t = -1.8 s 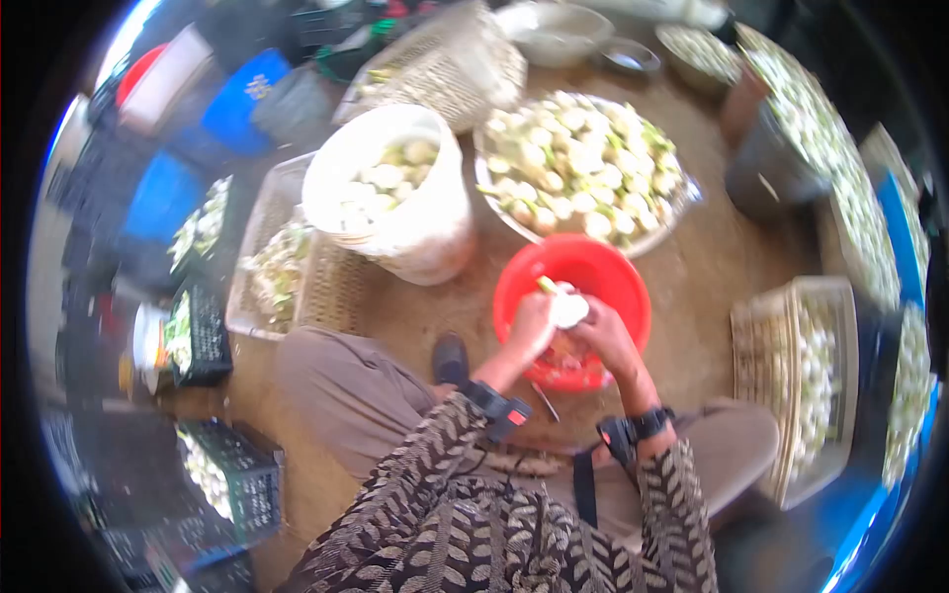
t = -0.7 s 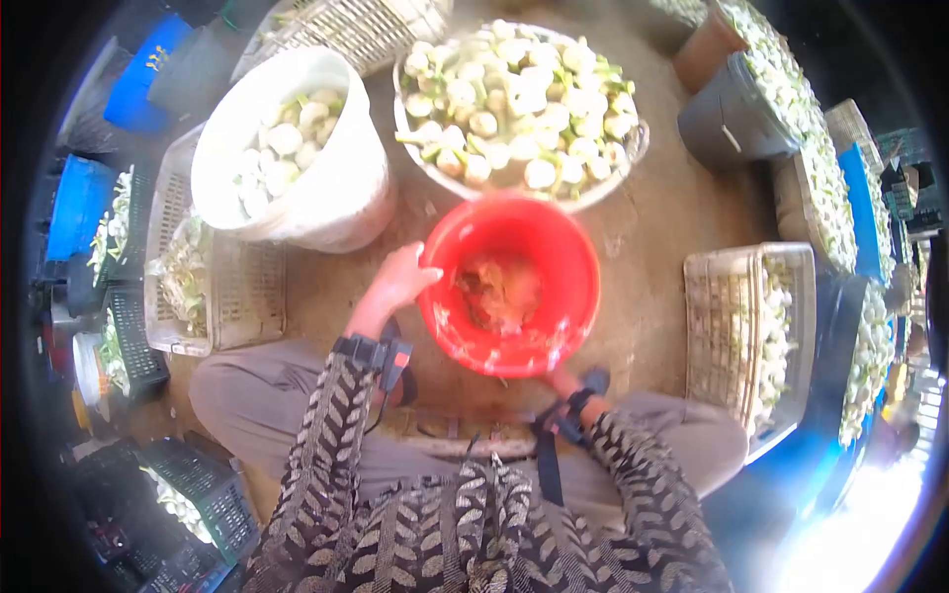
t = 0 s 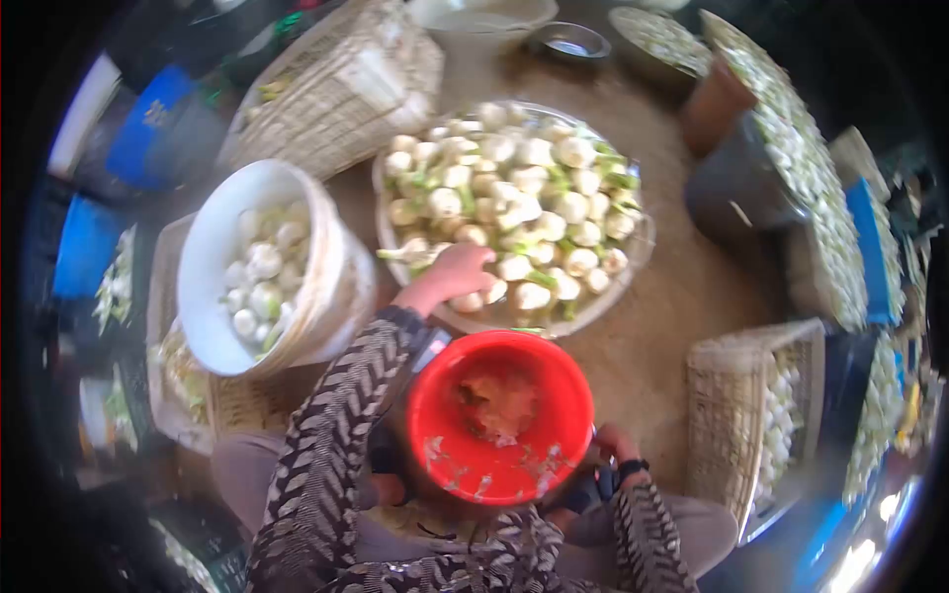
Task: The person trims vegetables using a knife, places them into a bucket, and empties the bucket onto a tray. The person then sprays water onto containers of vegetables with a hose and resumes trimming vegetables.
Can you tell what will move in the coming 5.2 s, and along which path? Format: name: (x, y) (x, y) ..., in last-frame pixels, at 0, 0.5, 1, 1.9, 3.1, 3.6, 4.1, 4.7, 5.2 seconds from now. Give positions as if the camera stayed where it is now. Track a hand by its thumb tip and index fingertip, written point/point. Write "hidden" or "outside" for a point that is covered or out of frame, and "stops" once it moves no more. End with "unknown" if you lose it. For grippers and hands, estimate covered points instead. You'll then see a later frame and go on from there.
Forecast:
small paring knife: hidden (810, 393) (771, 526) (740, 493) (598, 368) (547, 434) (500, 484) (544, 461) (517, 450)
beige slotted crate of garlic: (756, 423) (756, 423) (760, 421) (735, 384) (729, 344) stops
garlic bulb with green stem: hidden hidden hidden hidden (540, 324) (476, 491) (456, 508) (423, 497) (433, 473)
left hand: (488, 274)/(490, 254) (516, 296)/(524, 281) (769, 426)/(784, 420) (723, 318)/(725, 318) (519, 284)/(549, 286) (483, 467)/(489, 475) (455, 530)/(479, 498) (412, 504)/(446, 472) (427, 481)/(449, 442)
right hand: (592, 439)/(593, 442) (807, 398)/(806, 399) (769, 520)/(762, 525) (733, 485)/(726, 487) (608, 378)/(605, 349) (546, 455)/(552, 452) (484, 496)/(489, 495) (534, 458)/(546, 456) (501, 460)/(511, 461)

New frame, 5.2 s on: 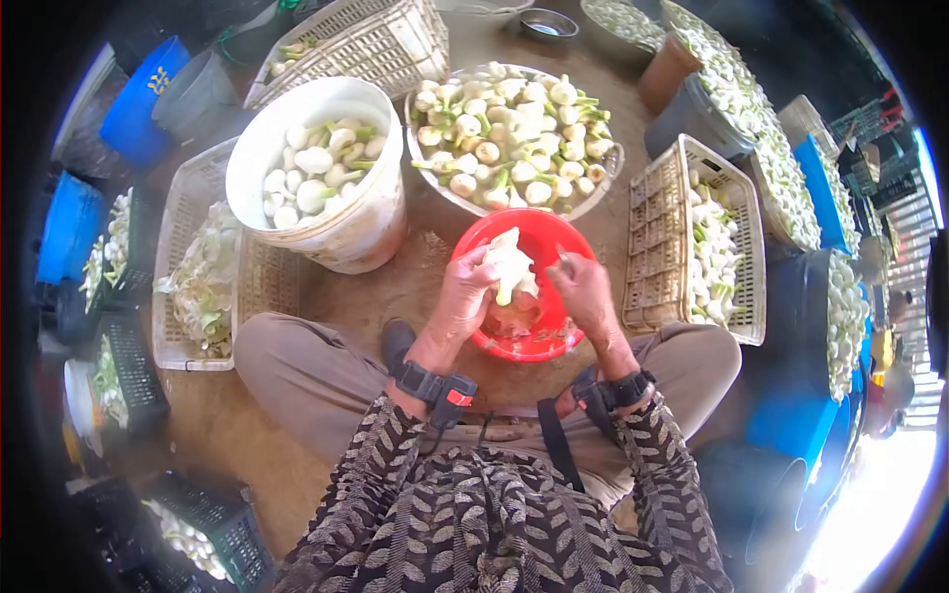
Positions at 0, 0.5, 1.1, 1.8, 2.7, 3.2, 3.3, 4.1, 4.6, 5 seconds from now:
small paring knife: (562, 255) (547, 271) (564, 259) (558, 256) (575, 247) (594, 249) (584, 248) (545, 287) (554, 283) (558, 229)
garlic bulb with green stem: (506, 265) (526, 274) (535, 271) (532, 269) (537, 263) (556, 265) (539, 262) hidden hidden hidden
left hand: (506, 262)/(515, 241) (529, 269)/(531, 251) (541, 269)/(540, 252) (536, 272)/(533, 248) (540, 276)/(537, 243) (567, 275)/(550, 229) (550, 268)/(549, 249) (500, 208)/(504, 201) (502, 203)/(503, 196) (533, 196)/(538, 206)
right hand: (551, 264)/(558, 269) (548, 271)/(555, 270) (557, 267)/(562, 275) (553, 262)/(560, 267) (557, 251)/(555, 255) (574, 253)/(574, 255) (564, 257)/(564, 256) (537, 285)/(529, 285) (549, 278)/(543, 277) (570, 238)/(567, 221)

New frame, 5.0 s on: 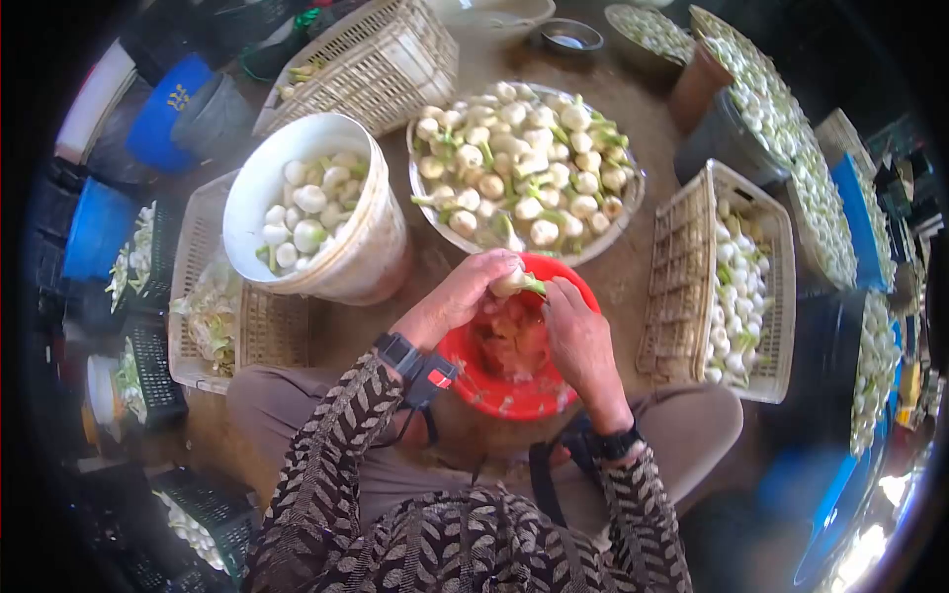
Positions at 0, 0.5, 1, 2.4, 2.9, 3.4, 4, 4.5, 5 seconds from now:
small paring knife: (540, 295) (544, 331) hidden (543, 341) (541, 336) (560, 336) (564, 333) (535, 347) (513, 358)
garlic bulb with green stem: (507, 280) (499, 347) (517, 356) (494, 334) (511, 346) (515, 331) (526, 327) (611, 281) hidden
left hand: (513, 256)/(522, 264) (499, 327)/(515, 317) (522, 366)/(533, 339) (490, 340)/(490, 304) (516, 362)/(520, 323) (520, 343)/(511, 295) (531, 333)/(531, 312) (604, 272)/(615, 278) (467, 225)/(475, 217)
right hand: (553, 306)/(550, 285) (555, 329)/(555, 327) (542, 341)/(548, 345) (534, 343)/(539, 347) (545, 341)/(547, 342) (539, 337)/(540, 346) (547, 329)/(546, 340) (522, 364)/(524, 346) (516, 361)/(513, 359)

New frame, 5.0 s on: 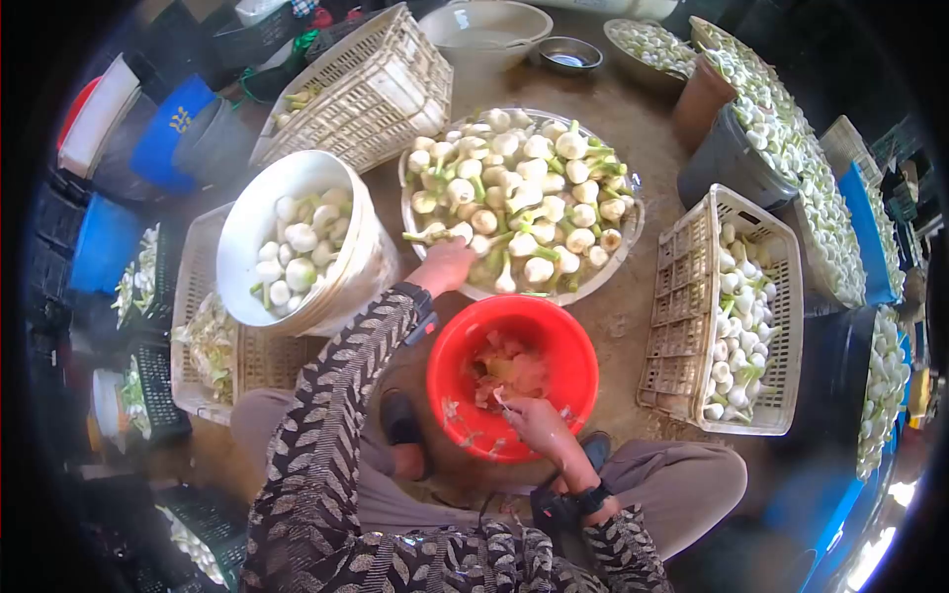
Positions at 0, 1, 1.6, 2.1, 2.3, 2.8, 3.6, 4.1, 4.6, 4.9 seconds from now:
small paring knife: (503, 403) (509, 399) (542, 401) (571, 389) (556, 369) (541, 386) (538, 390) (528, 403) (543, 403) (540, 398)
garlic bulb with green stem: (454, 258) (489, 405) (516, 429) (517, 420) (479, 396) (501, 405) (496, 414) (501, 409) (483, 414) (489, 417)
left hand: (458, 263)/(467, 255) (499, 369)/(502, 369) (517, 422)/(528, 399) (511, 400)/(525, 391) (465, 379)/(483, 361) (500, 409)/(506, 375) (486, 406)/(501, 376) (497, 404)/(499, 378) (470, 409)/(478, 363) (496, 422)/(492, 372)
right hand: (505, 407)/(503, 403) (523, 408)/(521, 398) (531, 409)/(525, 409) (554, 387)/(544, 376) (547, 379)/(548, 369) (527, 390)/(524, 396) (538, 390)/(549, 400) (517, 405)/(526, 406) (514, 406)/(528, 399) (513, 409)/(516, 397)

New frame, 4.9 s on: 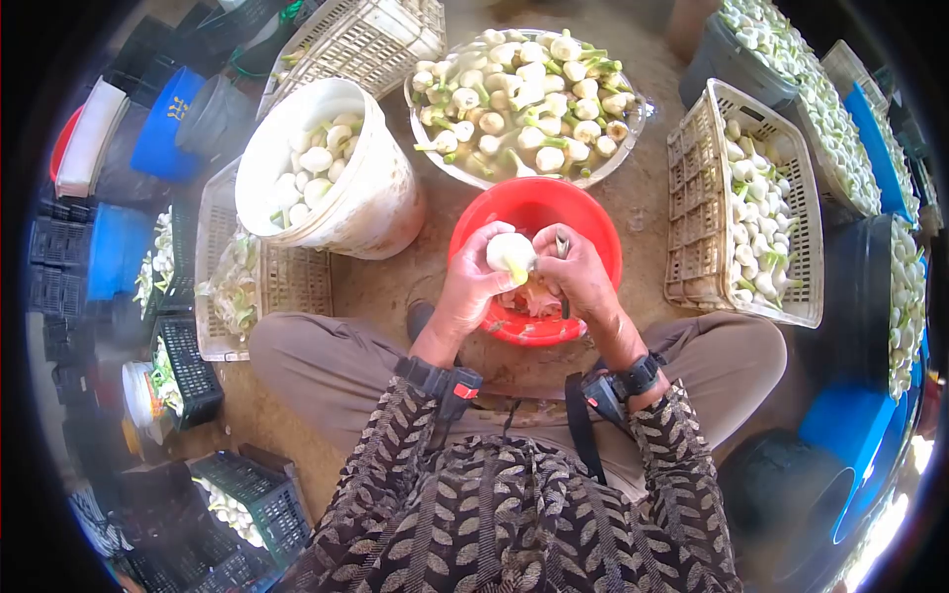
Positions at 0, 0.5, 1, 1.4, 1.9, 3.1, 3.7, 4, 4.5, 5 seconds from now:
small paring knife: (562, 246) (543, 279) (560, 252) (578, 224) (537, 247) hidden (571, 237) (576, 254) (546, 248) (560, 254)
garlic bulb with green stem: (510, 254) (349, 164) hidden hidden hidden hidden hidden hidden hidden hidden
garlic bulb with green stem: hidden hidden hidden hidden (517, 238) (528, 269) (542, 257) (507, 245) (516, 247) (519, 236)
left hand: (519, 267)/(511, 224) (327, 159)/(365, 144) (533, 142)/(539, 136) (521, 154)/(523, 147) (515, 243)/(531, 202) (545, 264)/(545, 269) (533, 243)/(549, 232) (498, 233)/(509, 222) (521, 252)/(513, 226) (504, 226)/(517, 219)
right hand: (535, 259)/(537, 249) (540, 269)/(547, 270) (559, 248)/(552, 249) (578, 219)/(573, 216) (550, 252)/(554, 251) (555, 277)/(558, 271) (553, 243)/(543, 236) (561, 242)/(571, 243) (542, 248)/(547, 253) (534, 258)/(538, 227)

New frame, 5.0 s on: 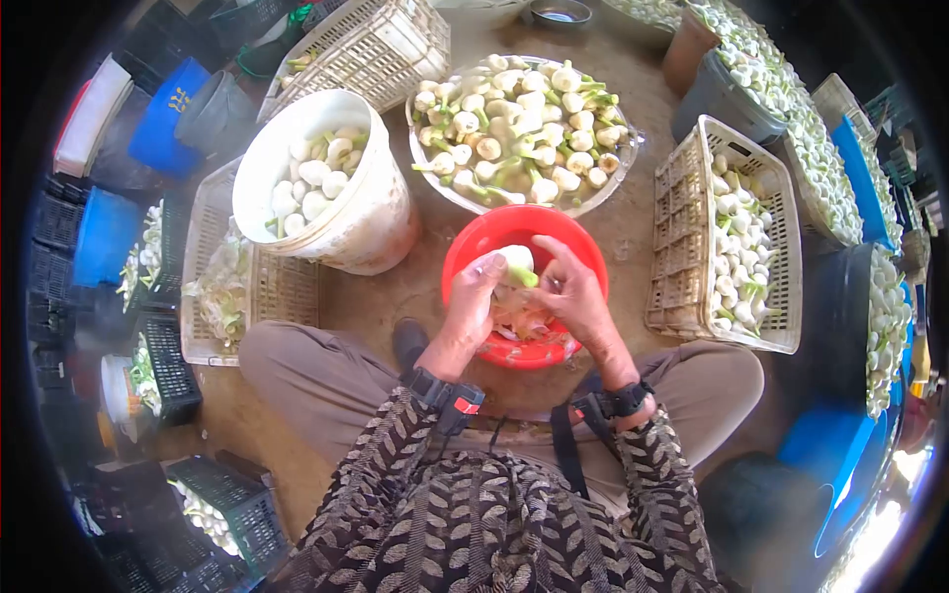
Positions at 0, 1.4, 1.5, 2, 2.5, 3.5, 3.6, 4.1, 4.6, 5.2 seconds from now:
small paring knife: (553, 282) (588, 216) (586, 208) (564, 242) (538, 281) hidden hidden (553, 256) (545, 265) (537, 275)
garlic bulb with long green stem: (544, 190) (552, 153) (543, 147) (498, 244) (505, 270) (535, 265) (505, 258) (514, 262) (565, 291) (475, 252)
left hand: (501, 253)/(513, 246) (551, 149)/(554, 150) (535, 139)/(548, 146) (500, 221)/(507, 228) (510, 246)/(522, 249) (496, 269)/(512, 255) (477, 255)/(499, 240) (506, 265)/(508, 236) (548, 300)/(548, 242) (456, 234)/(480, 227)
right hand: (529, 284)/(534, 256) (589, 217)/(581, 215) (586, 204)/(581, 199) (540, 253)/(546, 254) (531, 278)/(533, 280) (561, 255)/(561, 255) (559, 266)/(564, 264) (536, 258)/(538, 265) (544, 259)/(544, 260) (532, 274)/(537, 282)

